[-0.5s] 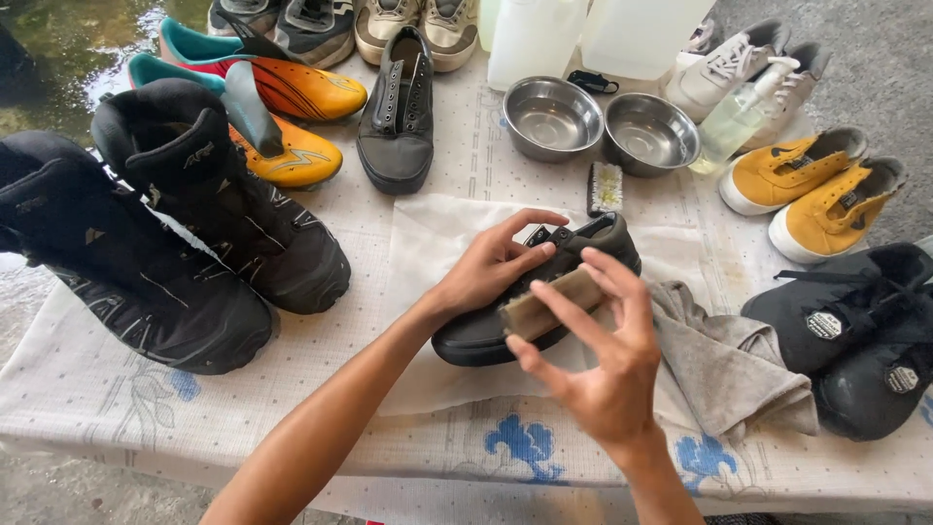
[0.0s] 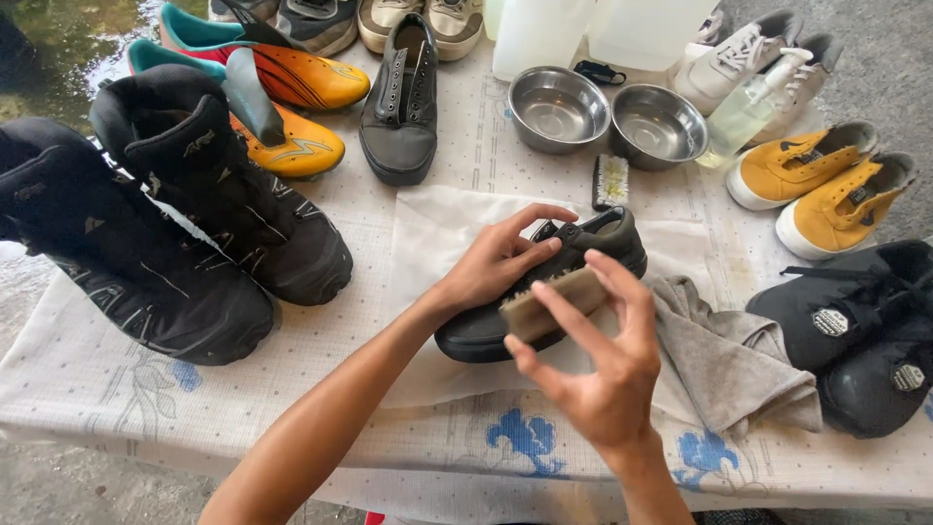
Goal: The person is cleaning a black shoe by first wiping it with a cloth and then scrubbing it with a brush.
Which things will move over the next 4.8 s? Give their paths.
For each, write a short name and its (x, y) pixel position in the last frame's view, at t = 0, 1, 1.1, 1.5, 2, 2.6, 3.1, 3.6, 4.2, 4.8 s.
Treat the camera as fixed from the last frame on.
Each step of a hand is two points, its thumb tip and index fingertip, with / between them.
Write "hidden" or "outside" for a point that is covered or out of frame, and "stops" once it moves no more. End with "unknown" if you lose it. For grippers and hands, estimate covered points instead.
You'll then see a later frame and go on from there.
wooden shoe brush: (555, 302) (594, 292) (633, 281) (656, 260) (587, 289) (634, 258) (651, 257) (696, 244) (610, 275) (578, 302)
right hand: (520, 335)/(547, 290) (547, 309)/(585, 272) (576, 296)/(616, 262) (608, 291)/(651, 251) (569, 322)/(595, 272) (600, 268)/(644, 238) (615, 266)/(657, 237) (651, 254)/(688, 226) (577, 305)/(606, 260) (552, 338)/(575, 287)

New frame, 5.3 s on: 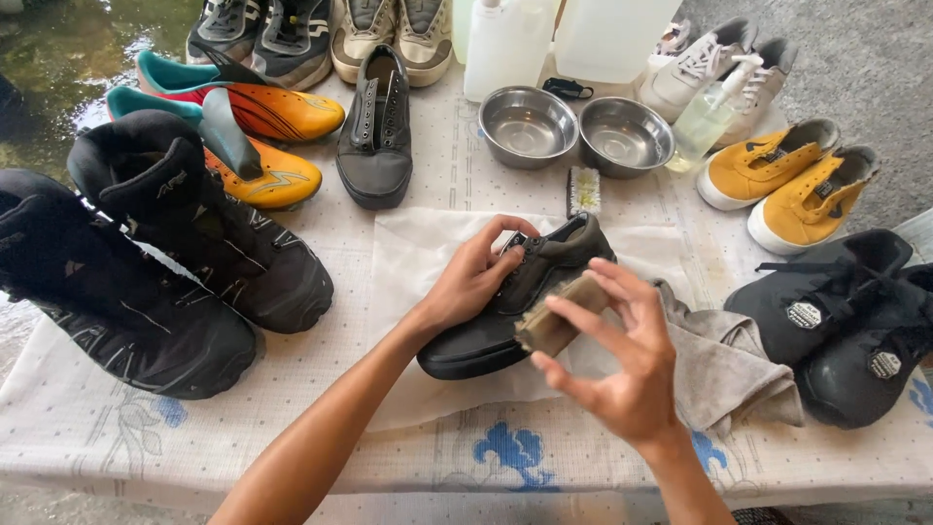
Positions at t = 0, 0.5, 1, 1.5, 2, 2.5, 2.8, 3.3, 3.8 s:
wooden shoe brush: (563, 314) (547, 314) (606, 258) (620, 240) (609, 249) (559, 287) (609, 262) (598, 282) (580, 297)
right hand: (540, 352)/(558, 302) (510, 353)/(529, 303) (577, 290)/(598, 248) (587, 270)/(610, 228) (573, 281)/(595, 239) (531, 314)/(549, 272) (562, 287)/(588, 252) (550, 306)/(581, 267) (535, 318)/(558, 285)

